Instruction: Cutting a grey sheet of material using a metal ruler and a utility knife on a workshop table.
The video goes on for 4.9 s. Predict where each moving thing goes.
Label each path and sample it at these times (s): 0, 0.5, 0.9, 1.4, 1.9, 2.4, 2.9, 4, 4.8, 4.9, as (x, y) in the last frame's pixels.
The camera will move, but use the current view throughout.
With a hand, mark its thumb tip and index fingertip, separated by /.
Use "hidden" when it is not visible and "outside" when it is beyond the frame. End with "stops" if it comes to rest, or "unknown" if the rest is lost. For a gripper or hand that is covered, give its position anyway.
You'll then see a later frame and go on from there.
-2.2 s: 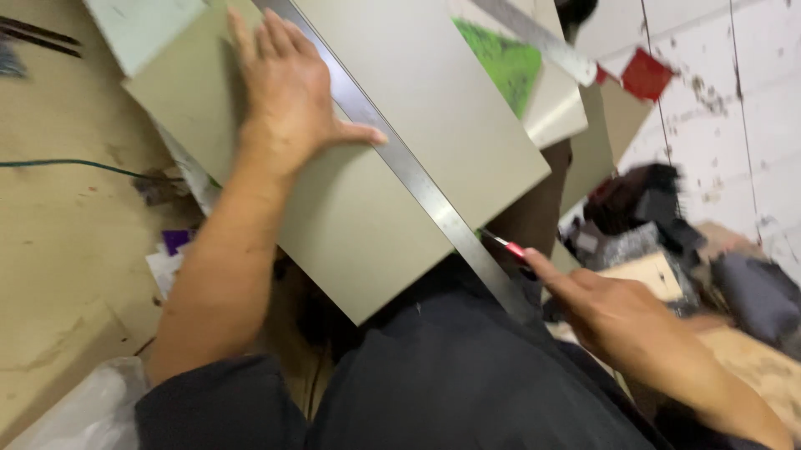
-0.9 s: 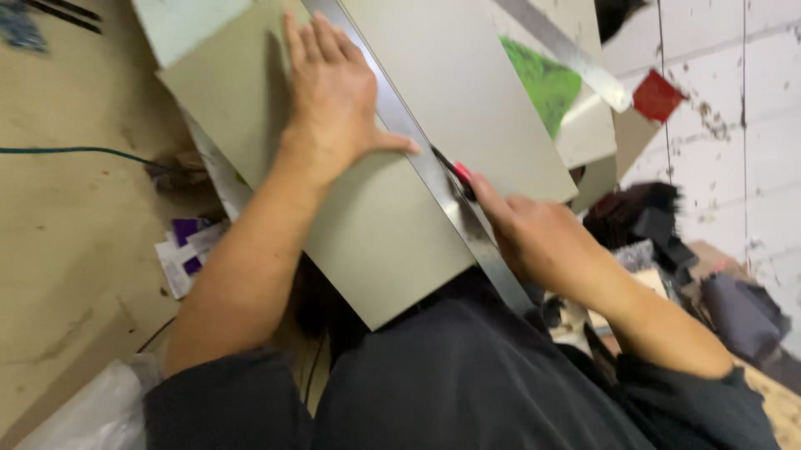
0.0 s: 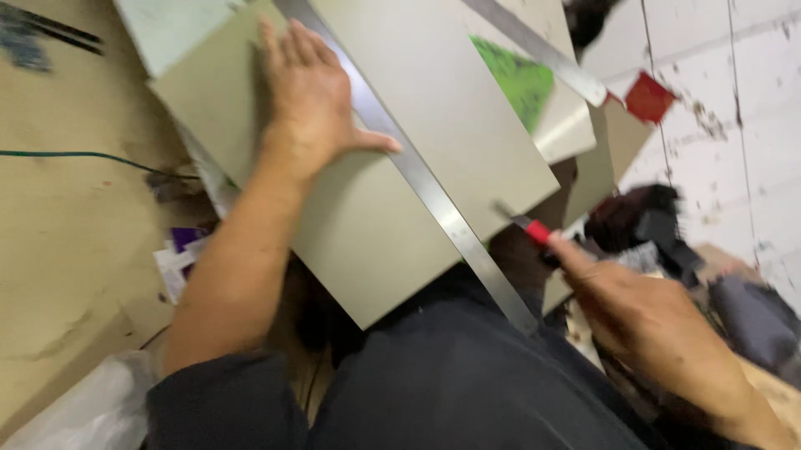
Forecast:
long steel ruler: (404, 157) (379, 127) (377, 118) (415, 168) (412, 170) (390, 141) (397, 151) (392, 140) (408, 153) (410, 155)
red utility knife: (539, 234) outside outside (494, 246) (510, 273) outside stops
rectangular grey sheet: (319, 185) (316, 183) (316, 176) (316, 186) (319, 183) (317, 183) (322, 184) (320, 183) (370, 195) (378, 208)
narrow grey sheet strip: (438, 100) (438, 100) (438, 100) (438, 100) (438, 100) (438, 100) (432, 93) (477, 105) (763, 360) (740, 366)
left hand: (403, 155)/(310, 31) (399, 156)/(323, 52) (398, 154)/(340, 43) (404, 153)/(316, 34) (400, 153)/(311, 34) (396, 158)/(313, 40) (394, 158)/(311, 44) (393, 153)/(313, 40) (428, 160)/(357, 62) (426, 158)/(359, 65)
right hand: (583, 305)/(554, 235) (371, 45)/outside (354, 35)/outside (539, 301)/(503, 244) (556, 329)/(523, 275) (527, 38)/outside (458, 55)/(463, 39) (476, 85)/(497, 75) (730, 356)/(726, 353) (703, 364)/(702, 361)

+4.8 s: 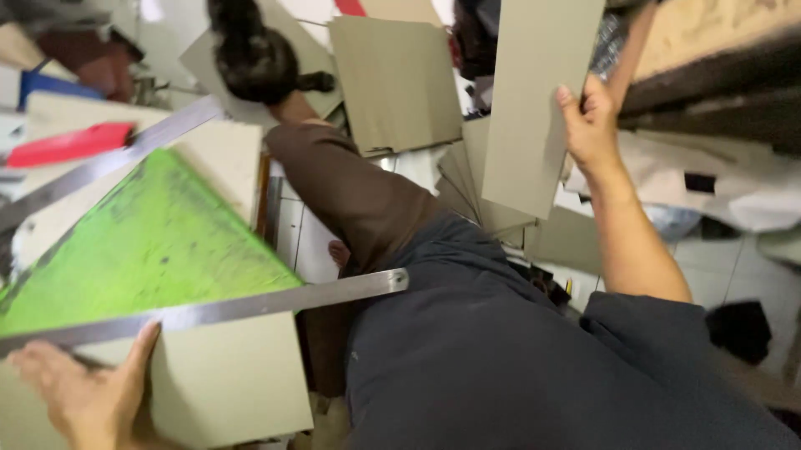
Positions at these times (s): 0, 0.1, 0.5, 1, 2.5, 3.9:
long steel ruler: (156, 321) (163, 318) (160, 314) (157, 310) (132, 239) (143, 222)
rectangular grey sheet: (163, 381) (190, 373) (189, 366) (187, 359) (38, 442) (519, 165)
narrow grey sheet strip: (541, 87) (549, 101) (594, 204) (591, 234) stops
right hand: (562, 86)/(560, 85) (573, 105)/(572, 102) (635, 201)/(636, 205) (600, 215)/(601, 213) (226, 277)/(177, 258) (545, 165)/(553, 150)

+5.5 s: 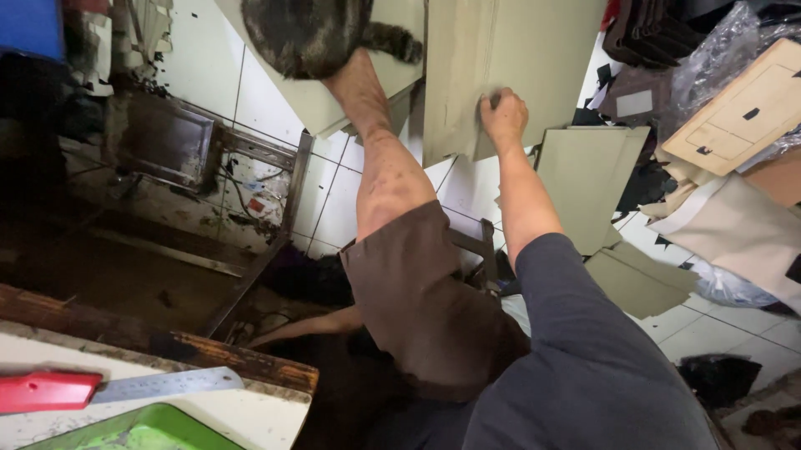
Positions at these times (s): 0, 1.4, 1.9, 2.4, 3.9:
large square grey sheet: (519, 63) (520, 64) (555, 50) (615, 65) outside
right hand: (485, 98)/(497, 97) (488, 95)/(503, 95) (504, 102)/(527, 58) (599, 76)/(609, 61) outside

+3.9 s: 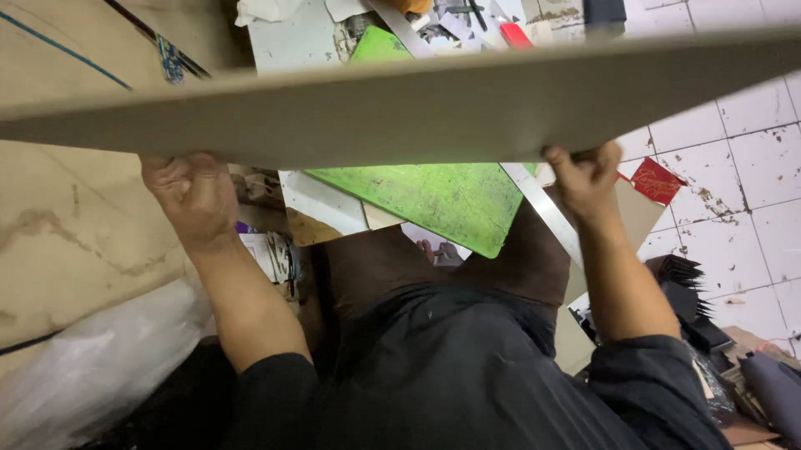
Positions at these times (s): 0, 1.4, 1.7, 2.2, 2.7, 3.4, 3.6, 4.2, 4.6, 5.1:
long steel ruler: (513, 172) (513, 172) (513, 172) (513, 172) (513, 172) (513, 172) (513, 172) (513, 172) (513, 172) (562, 202)
large square grey sheet: (400, 110) (400, 161) (410, 147) (408, 154) (407, 166) (403, 139) (402, 169) (408, 169) (412, 163) (399, 156)
left hand: (200, 150)/(165, 127) (218, 147)/(206, 129) (226, 145)/(199, 124) (232, 153)/(190, 129) (209, 151)/(200, 127) (256, 30)/(258, 33) (317, 42)/(312, 55) (350, 49)/(341, 59) (356, 46)/(351, 50) (411, 83)/(395, 42)
right hand: (547, 147)/(558, 151) (552, 180)/(565, 138) (555, 183)/(569, 149) (569, 178)/(566, 154) (564, 187)/(570, 156) (486, 251)/(504, 271) (467, 259)/(465, 273) (456, 255)/(445, 270) (460, 250)/(449, 266) (539, 225)/(564, 181)

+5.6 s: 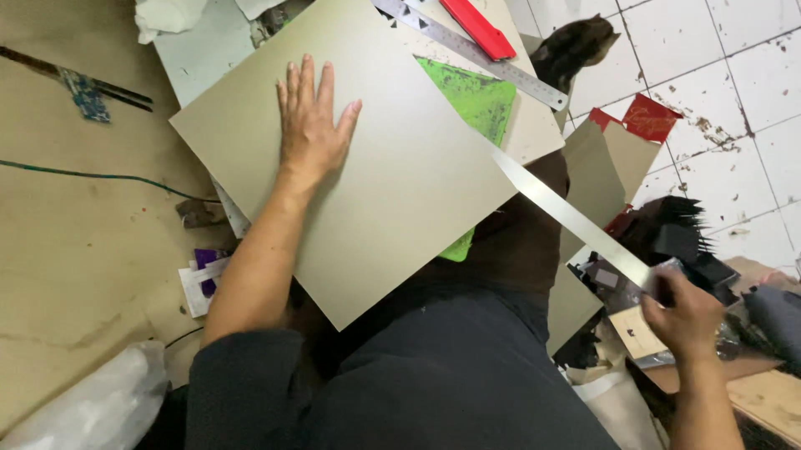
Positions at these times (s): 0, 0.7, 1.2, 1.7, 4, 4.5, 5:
long steel ruler: (523, 181) (417, 164) (429, 174) (395, 156) hidden hidden (548, 65)
rectangular grey sheet: hidden (579, 322) (579, 322) (579, 322) (594, 299) (579, 307) (592, 311)
large square grey sheet: (348, 150) (341, 155) (317, 134) stops
left hand: (356, 103)/(328, 65) (308, 89)/(276, 54) (383, 126)/(379, 88) (385, 118)/(378, 85) unknown
right hand: (652, 290)/(658, 268) (535, 304)/(549, 290) (542, 303)/(536, 278) (582, 350)/(580, 351) (568, 272)/(575, 259) (549, 272)/(545, 270) (579, 278)/(572, 284)

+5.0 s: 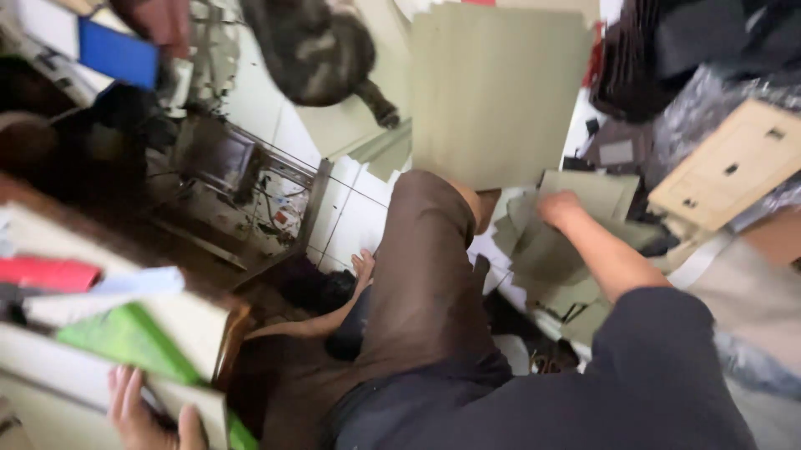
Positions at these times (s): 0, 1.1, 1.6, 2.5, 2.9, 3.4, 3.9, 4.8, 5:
long steel ruler: (63, 354) outside outside (115, 445) (90, 412) (69, 414) (74, 423) stops
rectangular grey sheet: (576, 247) (174, 424) outside outside outside outside outside stops
left hand: (185, 407)/(133, 378) outside outside outside outside outside outside outside outside
right hand: (547, 208)/(547, 214) outside outside outside outside outside outside outside outside

